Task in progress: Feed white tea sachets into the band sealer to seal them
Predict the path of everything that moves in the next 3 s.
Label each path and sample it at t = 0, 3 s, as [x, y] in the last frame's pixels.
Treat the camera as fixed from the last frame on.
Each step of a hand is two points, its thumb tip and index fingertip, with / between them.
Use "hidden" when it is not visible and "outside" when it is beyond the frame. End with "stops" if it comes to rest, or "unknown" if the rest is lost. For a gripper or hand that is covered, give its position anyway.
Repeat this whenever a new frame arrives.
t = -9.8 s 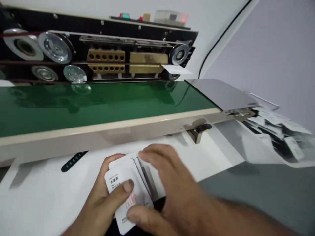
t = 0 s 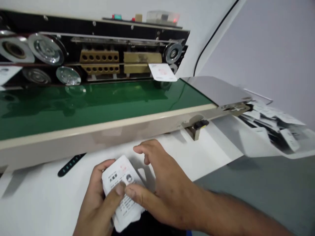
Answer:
stack of white tea sachets: [123, 192] [116, 179]
left hand: [123, 174]/[114, 161] [108, 172]/[104, 155]
right hand: [131, 189]/[135, 152] [121, 172]/[123, 161]

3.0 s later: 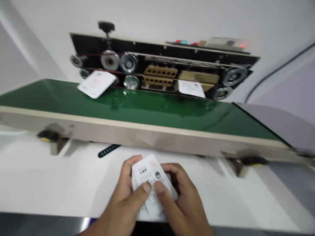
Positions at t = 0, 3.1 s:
stack of white tea sachets: [151, 186] [154, 195]
left hand: [147, 176]/[138, 158] [151, 178]/[140, 164]
right hand: [158, 181]/[159, 171] [154, 208]/[162, 171]

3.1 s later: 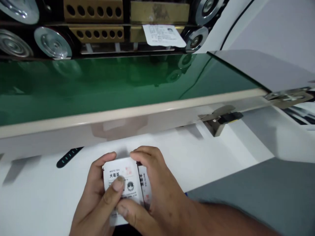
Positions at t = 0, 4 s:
stack of white tea sachets: [125, 189] [129, 196]
left hand: [120, 171]/[112, 155] [126, 185]/[118, 167]
right hand: [126, 204]/[129, 160] [130, 201]/[132, 153]

